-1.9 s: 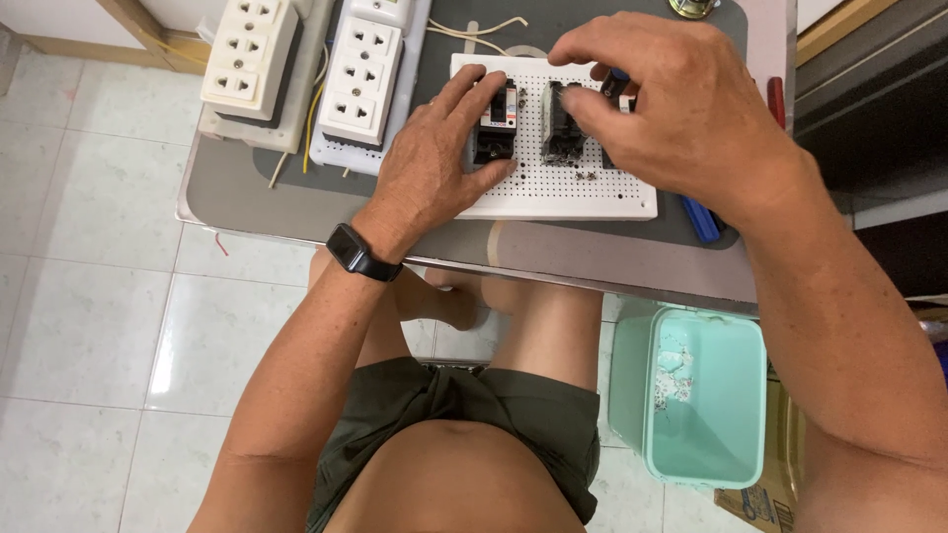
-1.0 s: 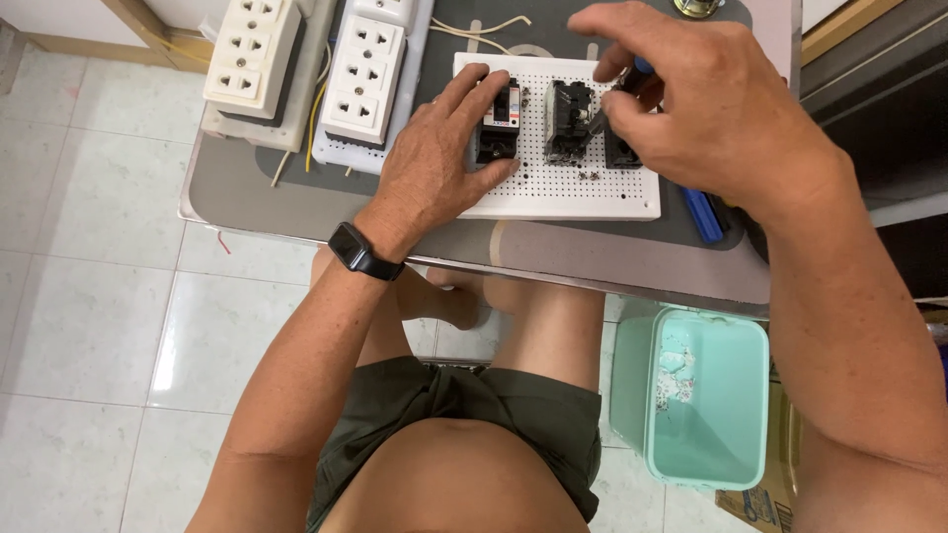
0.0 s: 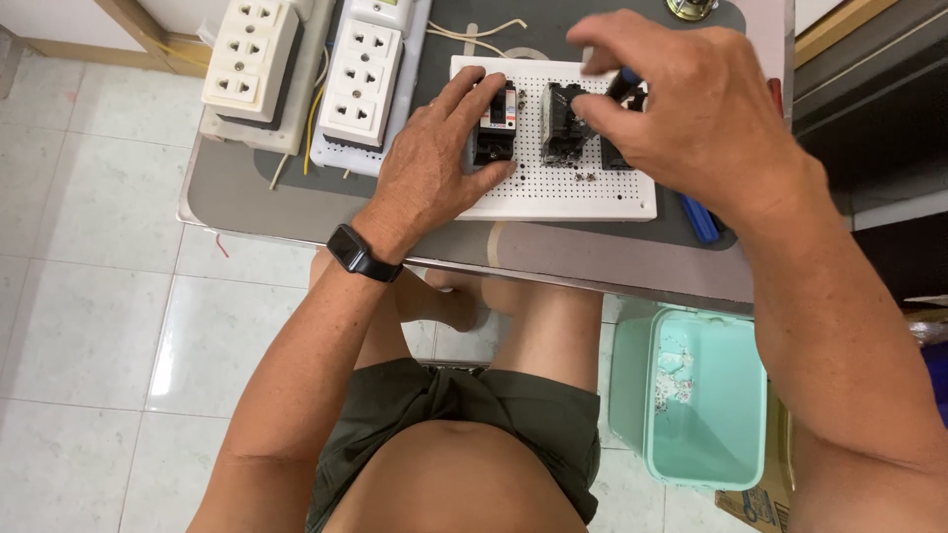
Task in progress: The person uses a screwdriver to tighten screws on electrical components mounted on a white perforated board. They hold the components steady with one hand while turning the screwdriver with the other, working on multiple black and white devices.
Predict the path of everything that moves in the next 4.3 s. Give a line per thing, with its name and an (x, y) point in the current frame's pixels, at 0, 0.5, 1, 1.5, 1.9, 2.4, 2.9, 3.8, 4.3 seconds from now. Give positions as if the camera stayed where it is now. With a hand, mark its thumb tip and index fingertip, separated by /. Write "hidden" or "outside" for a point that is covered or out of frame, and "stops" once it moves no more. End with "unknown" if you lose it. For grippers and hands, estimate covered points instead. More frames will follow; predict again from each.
right hand: (585, 96)/(580, 27) (600, 73)/(618, 30) (608, 74)/(596, 19) (603, 88)/(589, 15) (618, 80)/(597, 23) (615, 83)/(586, 27) (625, 99)/(591, 24) (623, 91)/(593, 16) (626, 95)/(594, 13)

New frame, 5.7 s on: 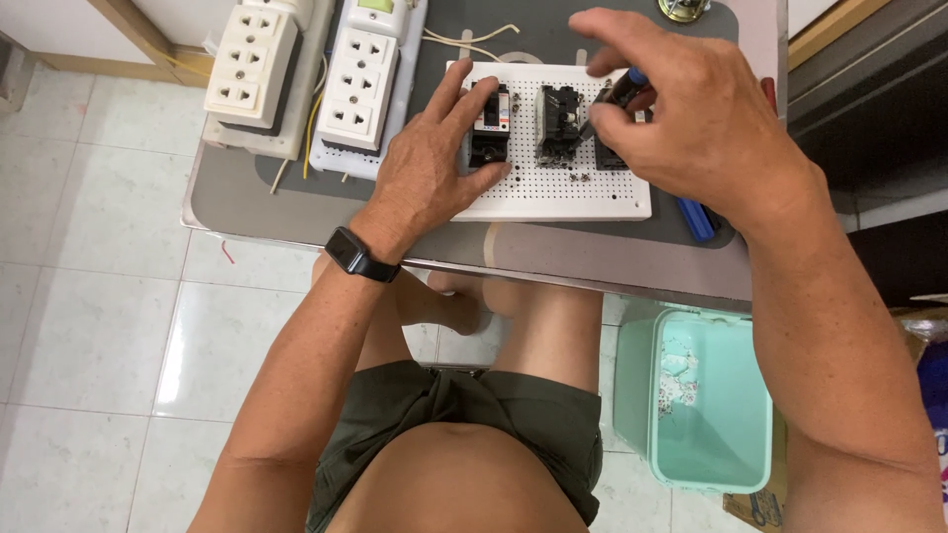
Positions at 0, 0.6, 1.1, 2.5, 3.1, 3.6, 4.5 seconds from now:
left hand: (499, 172)/(491, 79) (516, 192)/(493, 72) (517, 194)/(490, 74) (512, 185)/(492, 82) stops
right hand: (610, 94)/(580, 24) (610, 97)/(581, 35) (609, 98)/(581, 28) (615, 88)/(575, 47) (605, 80)/(583, 47) (611, 69)/(589, 48) (604, 70)/(588, 36)

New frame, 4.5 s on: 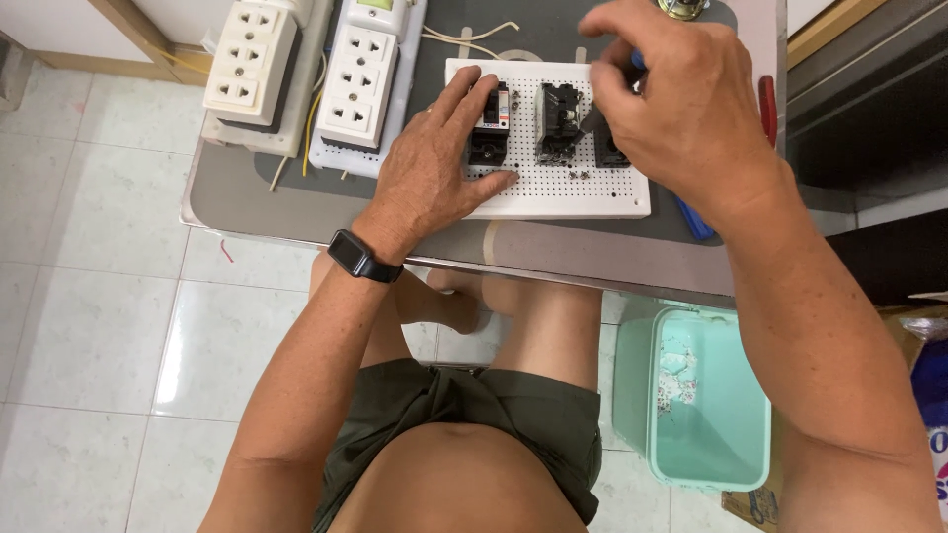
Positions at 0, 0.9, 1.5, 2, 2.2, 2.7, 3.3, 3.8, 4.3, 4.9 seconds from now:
right hand: (604, 65)/(587, 31) (596, 72)/(575, 18) (597, 73)/(632, 75) (609, 84)/(573, 50) (595, 80)/(566, 42) (606, 88)/(570, 37) (599, 95)/(562, 37) (609, 81)/(578, 28) (605, 90)/(558, 43) (607, 81)/(580, 28)

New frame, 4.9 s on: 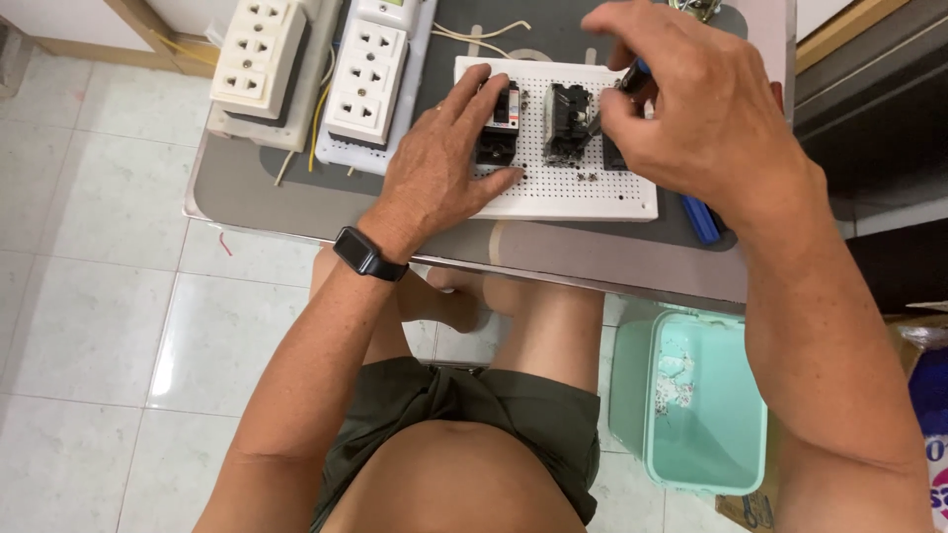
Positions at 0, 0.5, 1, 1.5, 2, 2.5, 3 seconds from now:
right hand: (621, 83)/(595, 30) (611, 85)/(573, 50) (601, 82)/(594, 27) (619, 81)/(599, 30) (622, 88)/(586, 25) (613, 87)/(595, 28) (621, 89)/(592, 37)

